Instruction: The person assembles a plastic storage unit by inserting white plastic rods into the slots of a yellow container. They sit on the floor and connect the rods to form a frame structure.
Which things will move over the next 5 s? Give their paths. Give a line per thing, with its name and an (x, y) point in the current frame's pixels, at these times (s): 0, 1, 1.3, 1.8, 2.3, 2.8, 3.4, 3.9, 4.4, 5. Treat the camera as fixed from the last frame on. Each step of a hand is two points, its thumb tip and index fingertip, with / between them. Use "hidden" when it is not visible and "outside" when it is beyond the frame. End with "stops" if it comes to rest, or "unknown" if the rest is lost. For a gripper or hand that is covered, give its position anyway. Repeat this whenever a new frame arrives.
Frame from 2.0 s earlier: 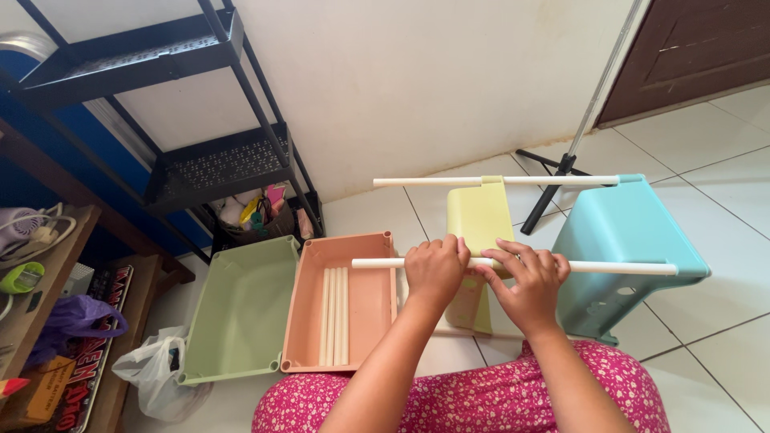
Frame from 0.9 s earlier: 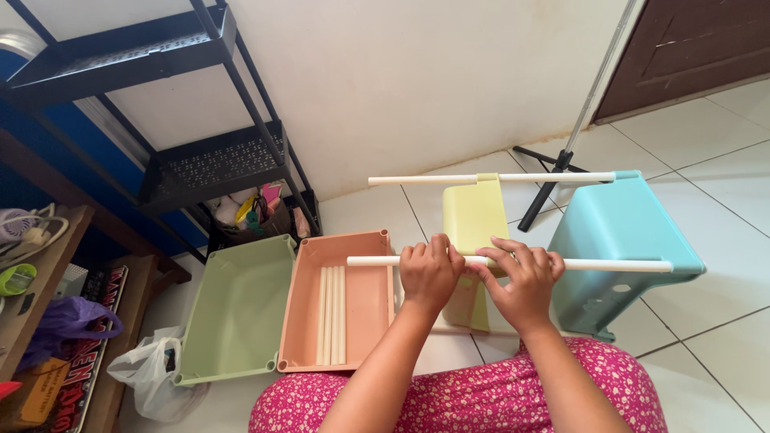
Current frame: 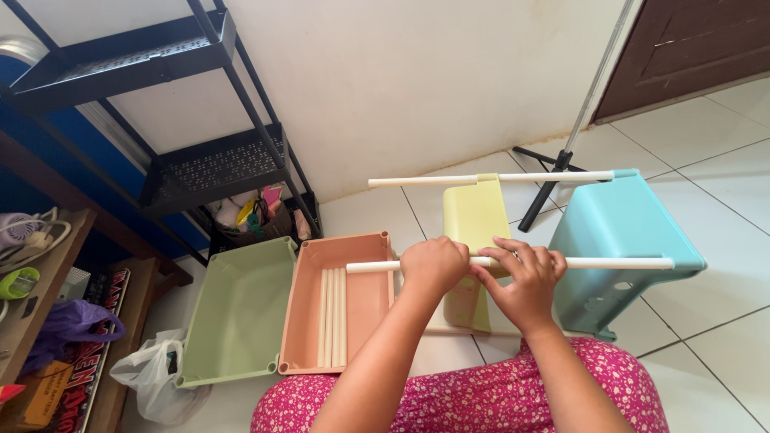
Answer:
left hand: (457, 249)/(446, 263) (459, 246)/(448, 254) (454, 245)/(446, 258) (452, 246)/(444, 256) (455, 249)/(443, 259) (461, 245)/(446, 251) (443, 244)/(429, 257) (429, 235)/(421, 259) (429, 242)/(427, 260) (500, 238)/(491, 225)
right hand: (473, 269)/(483, 256) (473, 269)/(483, 255) (474, 269)/(483, 256) (473, 269)/(483, 256) (473, 269)/(483, 256) (472, 269)/(483, 257) (516, 247)/(527, 243) (518, 241)/(529, 261) (515, 241)/(526, 262) (569, 247)/(570, 246)

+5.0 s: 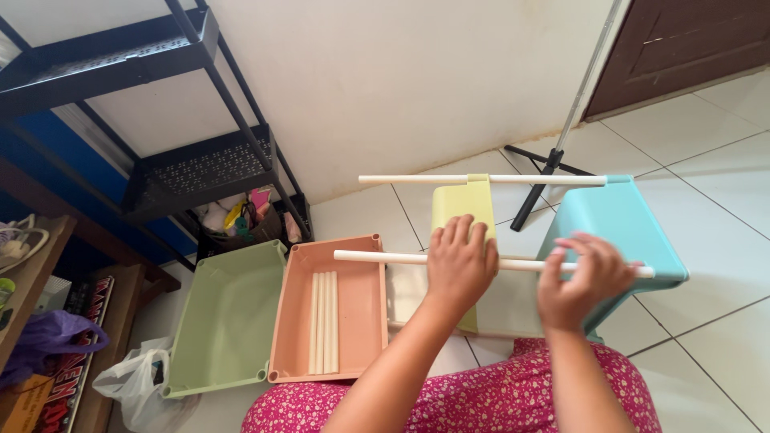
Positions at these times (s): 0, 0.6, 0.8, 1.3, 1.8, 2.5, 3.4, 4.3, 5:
left hand: (492, 241)/(482, 228) (520, 259)/(503, 220) (526, 270)/(503, 229) (526, 265)/(492, 239) (527, 264)/(494, 239) (526, 277)/(496, 241) (488, 235)/(483, 216) stops
right hand: (560, 250)/(562, 249) (649, 252)/(691, 247) (626, 243)/(677, 247) (616, 244)/(676, 245) (532, 247)/(532, 245) (535, 238)/(538, 262) (548, 239)/(552, 260) (546, 240)/(551, 257) (527, 240)/(535, 259)

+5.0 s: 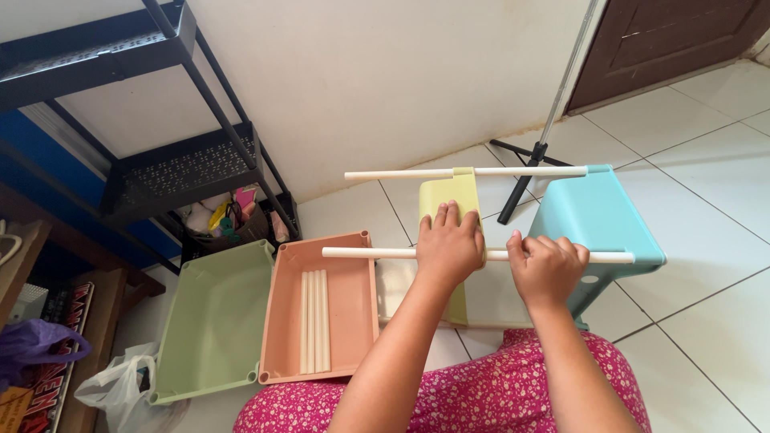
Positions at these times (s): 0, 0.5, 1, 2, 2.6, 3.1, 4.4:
blue plastic container: (594, 232) (594, 232) (594, 232) (594, 232) (594, 232) (594, 232) (585, 217)
white plastic rod: (390, 253) (390, 253) (390, 253) (390, 253) (390, 253) (391, 251) (388, 274)
white plastic rod: (559, 256) (560, 257) (560, 257) (560, 253) (559, 255) (561, 255) (555, 273)
left hand: (476, 231)/(470, 211) (476, 231)/(470, 212) (477, 233)/(470, 214) (473, 230)/(470, 211) (474, 229)/(469, 212) (464, 198)/(460, 199) (482, 174)/(456, 154)
right hand: (516, 233)/(523, 252) (520, 234)/(525, 257) (519, 233)/(528, 256) (515, 235)/(523, 244) (514, 236)/(522, 250) (509, 239)/(497, 231) (480, 286)/(502, 267)

